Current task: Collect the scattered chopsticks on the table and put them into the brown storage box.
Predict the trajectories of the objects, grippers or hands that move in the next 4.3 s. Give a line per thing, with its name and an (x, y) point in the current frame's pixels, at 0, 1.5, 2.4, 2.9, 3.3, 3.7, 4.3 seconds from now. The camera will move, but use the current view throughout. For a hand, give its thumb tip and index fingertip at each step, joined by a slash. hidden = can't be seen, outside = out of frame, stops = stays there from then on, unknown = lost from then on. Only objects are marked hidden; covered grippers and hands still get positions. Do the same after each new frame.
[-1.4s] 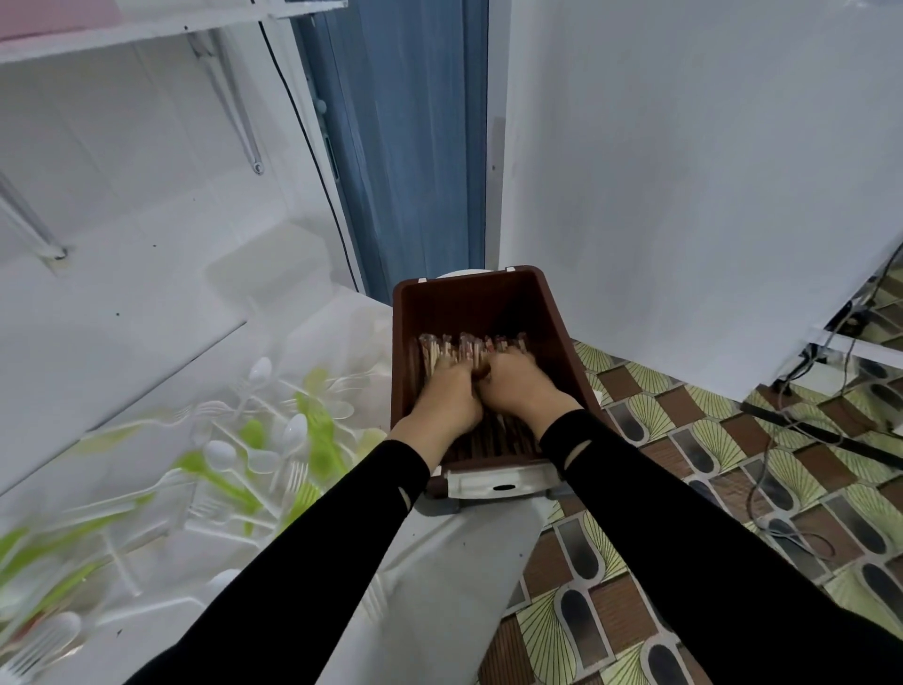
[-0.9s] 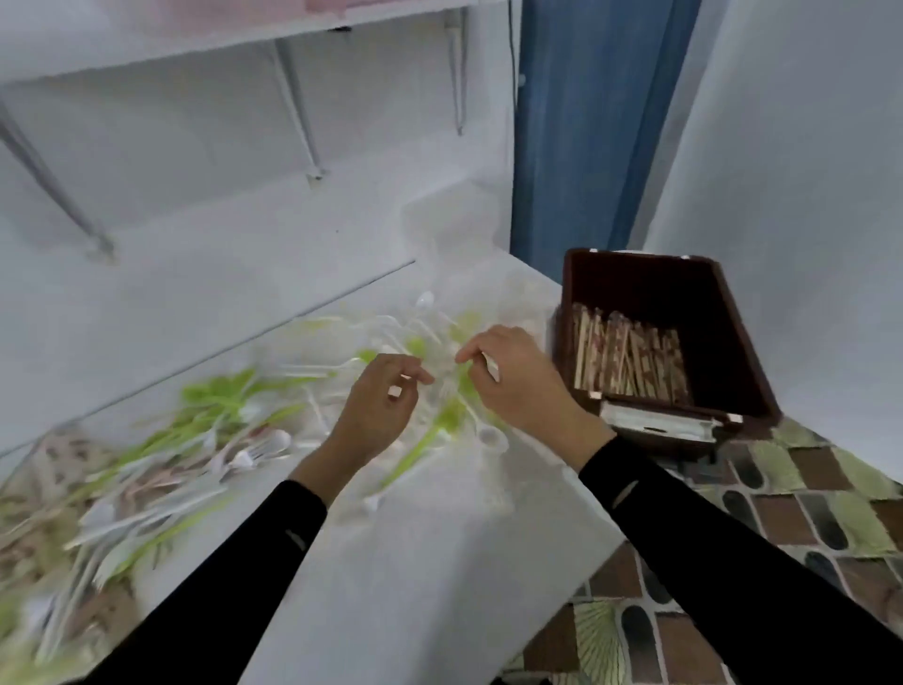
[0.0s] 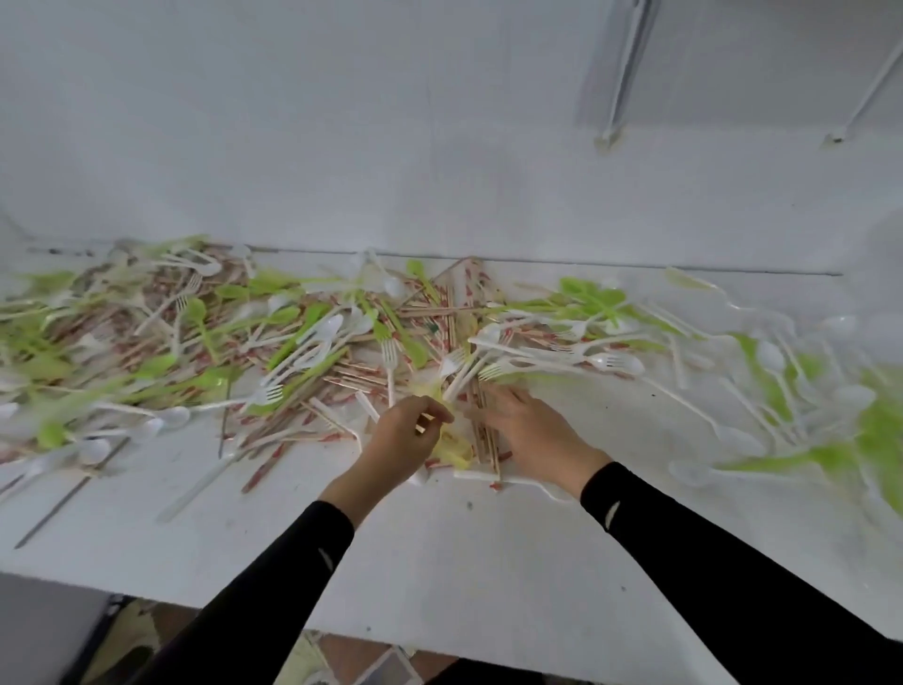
bunch of wrapped chopsticks: hidden hidden (485, 321) (532, 303) (550, 359) (555, 363) (564, 368)
bunch of wrapped chopsticks: (487, 431) (500, 402) (610, 338) (594, 280) (632, 333) (661, 313) (629, 318)
left hand: (433, 423)/(448, 424) (470, 409)/(466, 405) (500, 331)/(510, 325) (533, 327)/(531, 344) (554, 373)/(541, 361) (558, 376)/(546, 375) (570, 360)/(566, 354)
right hand: (493, 454)/(459, 403) (510, 393)/(502, 385) (592, 337)/(582, 358) (592, 299)/(592, 312) (629, 357)/(644, 363) (660, 336)/(669, 344) (626, 334)/(647, 347)

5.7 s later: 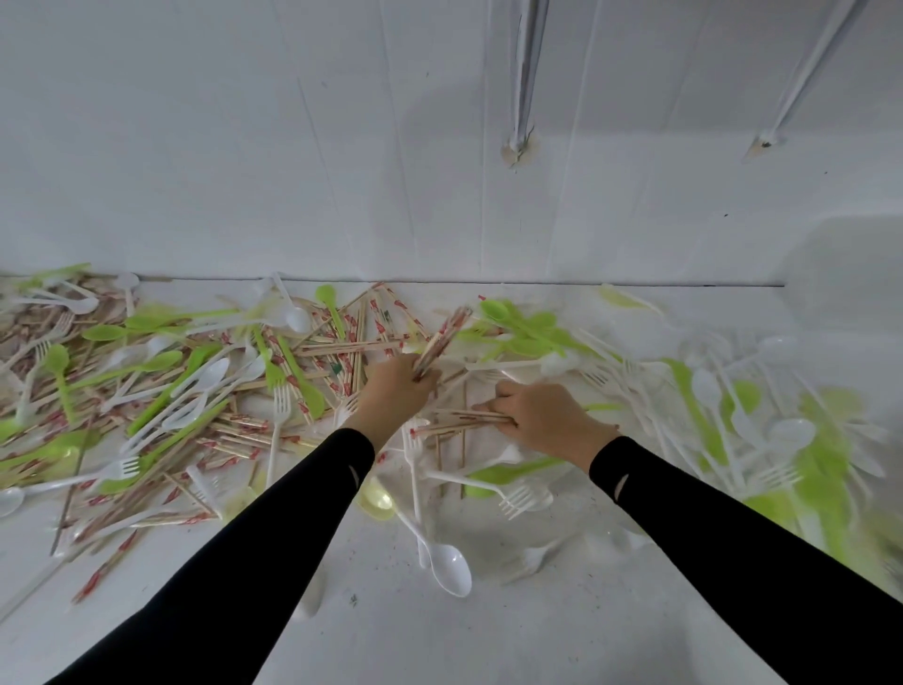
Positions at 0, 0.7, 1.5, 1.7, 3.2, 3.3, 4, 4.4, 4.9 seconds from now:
bunch of wrapped chopsticks: (437, 346) (443, 333) (472, 358) (470, 351) (428, 292) (423, 283) (413, 305) (414, 332) (402, 294)
bunch of wrapped chopsticks: (473, 419) (492, 426) (454, 446) (459, 458) (535, 379) (543, 367) (514, 335) (522, 354) (528, 351)
left hand: (437, 367)/(424, 385) (433, 361)/(427, 380) (463, 376)/(451, 381) (448, 380)/(440, 377) (414, 337)/(422, 329) (422, 322)/(425, 321) (437, 324)/(444, 334) (435, 351)/(438, 360) (425, 322)/(434, 328)
right hand: (491, 415)/(478, 403) (531, 406)/(520, 405) (503, 447)/(471, 433) (511, 438)/(484, 432) (556, 380)/(551, 374) (569, 374)/(563, 363) (524, 346)/(537, 353) (541, 358)/(542, 357) (541, 352)/(547, 339)

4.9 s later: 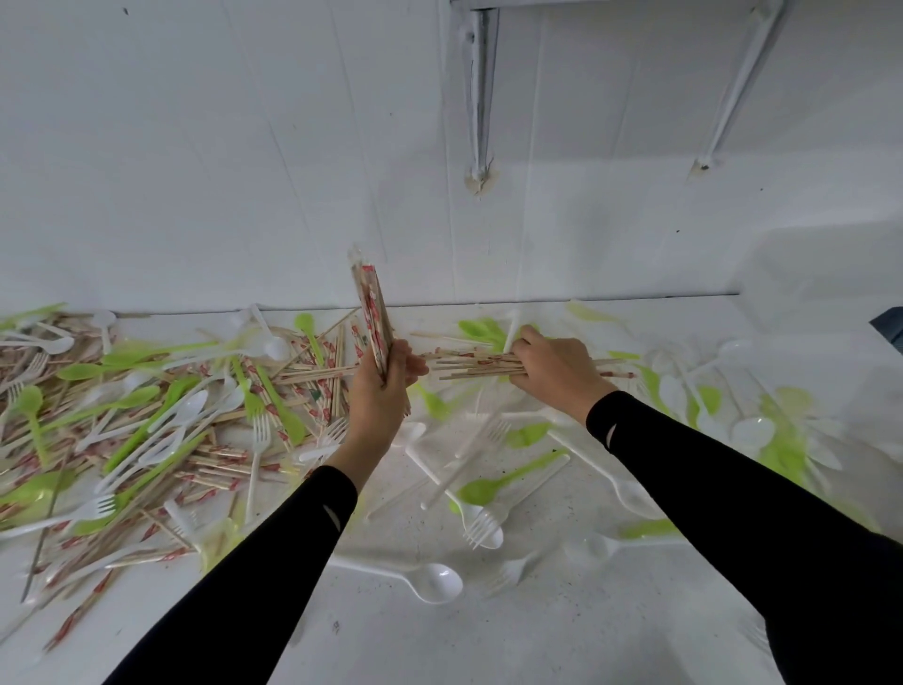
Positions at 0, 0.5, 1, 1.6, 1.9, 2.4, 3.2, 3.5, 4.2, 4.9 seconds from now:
bunch of wrapped chopsticks: (374, 318) (413, 311) (641, 370) outside outside outside hidden hidden hidden hidden
bunch of wrapped chopsticks: (501, 367) (646, 285) (859, 342) outside outside outside hidden hidden hidden hidden
left hand: (398, 344)/(407, 349) (442, 337)/(460, 344) (697, 373)/(718, 374) outside outside outside outside (549, 360)/(577, 362) (362, 396)/(377, 388) (331, 379)/(340, 371)
right hand: (513, 368)/(519, 354) (631, 271)/(615, 285) (814, 327)/(778, 375) outside outside outside outside (664, 393)/(646, 391) (450, 373)/(439, 365) (424, 338)/(424, 336)

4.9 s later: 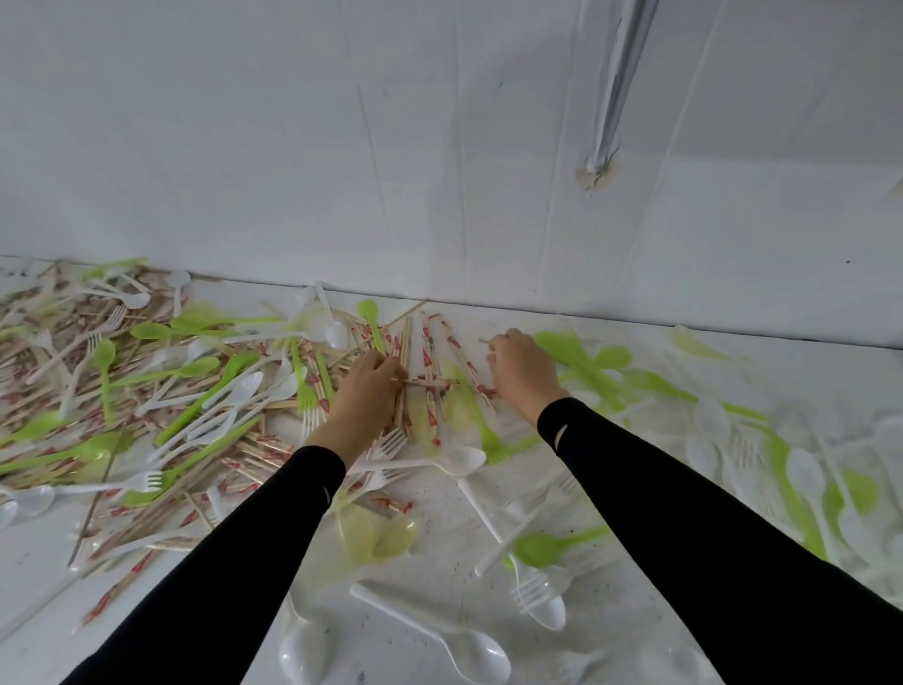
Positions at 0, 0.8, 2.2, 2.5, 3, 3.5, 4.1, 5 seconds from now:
bunch of wrapped chopsticks: (409, 381) (336, 304) (377, 323) (358, 309) (361, 351) (363, 286) (364, 254) (352, 324)
bunch of wrapped chopsticks: hidden (492, 299) (448, 379) (438, 354) (430, 366) (397, 366) (403, 364) (424, 336)
left hand: (388, 381)/(399, 373) (347, 318)/(354, 317) (372, 353)/(365, 372) (354, 338)/(348, 348) (335, 357)/(337, 351) (342, 307)/(347, 312) (363, 275)/(359, 295) (380, 356)/(346, 352)
right hand: (496, 351)/(495, 347) (495, 311)/(492, 297) (455, 393)/(466, 394) (452, 376)/(462, 369) (436, 366)/(443, 369) (415, 382)/(420, 368) (405, 365)/(419, 366) (422, 375)/(432, 377)

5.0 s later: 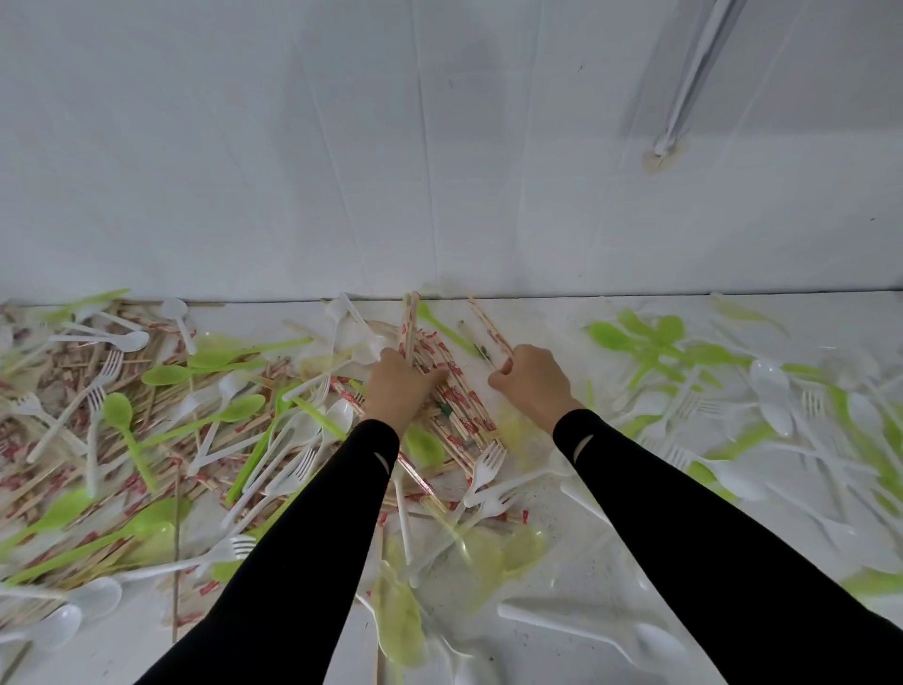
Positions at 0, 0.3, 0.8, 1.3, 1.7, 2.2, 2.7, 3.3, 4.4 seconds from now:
bunch of wrapped chopsticks: (409, 336) (412, 343) (429, 350) (452, 375) (465, 370) (448, 319) (516, 309) outside outside
bunch of wrapped chopsticks: (494, 339) (472, 355) (481, 364) (503, 365) (519, 364) (573, 332) (682, 356) outside outside
left hand: (448, 365)/(405, 366) (444, 374)/(429, 381) (459, 379)/(433, 390) (469, 398)/(451, 401) (484, 404)/(465, 401) (462, 316)/(466, 326) (533, 265)/(542, 284) outside outside
right hand: (498, 379)/(511, 379) (448, 387)/(478, 378) (489, 402)/(499, 398) (500, 394)/(515, 401) (526, 384)/(539, 386) (555, 335)/(561, 342) (668, 322)/(654, 351) outside outside

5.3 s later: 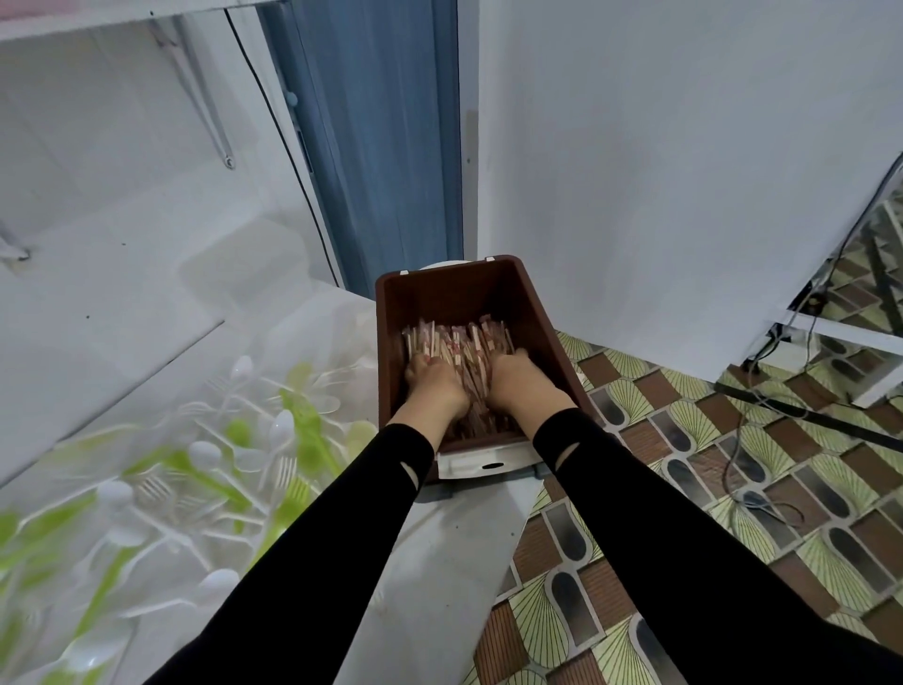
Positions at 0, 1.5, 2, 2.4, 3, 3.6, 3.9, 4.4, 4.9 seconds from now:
right hand: (494, 384)/(495, 369) outside outside outside outside outside outside outside outside

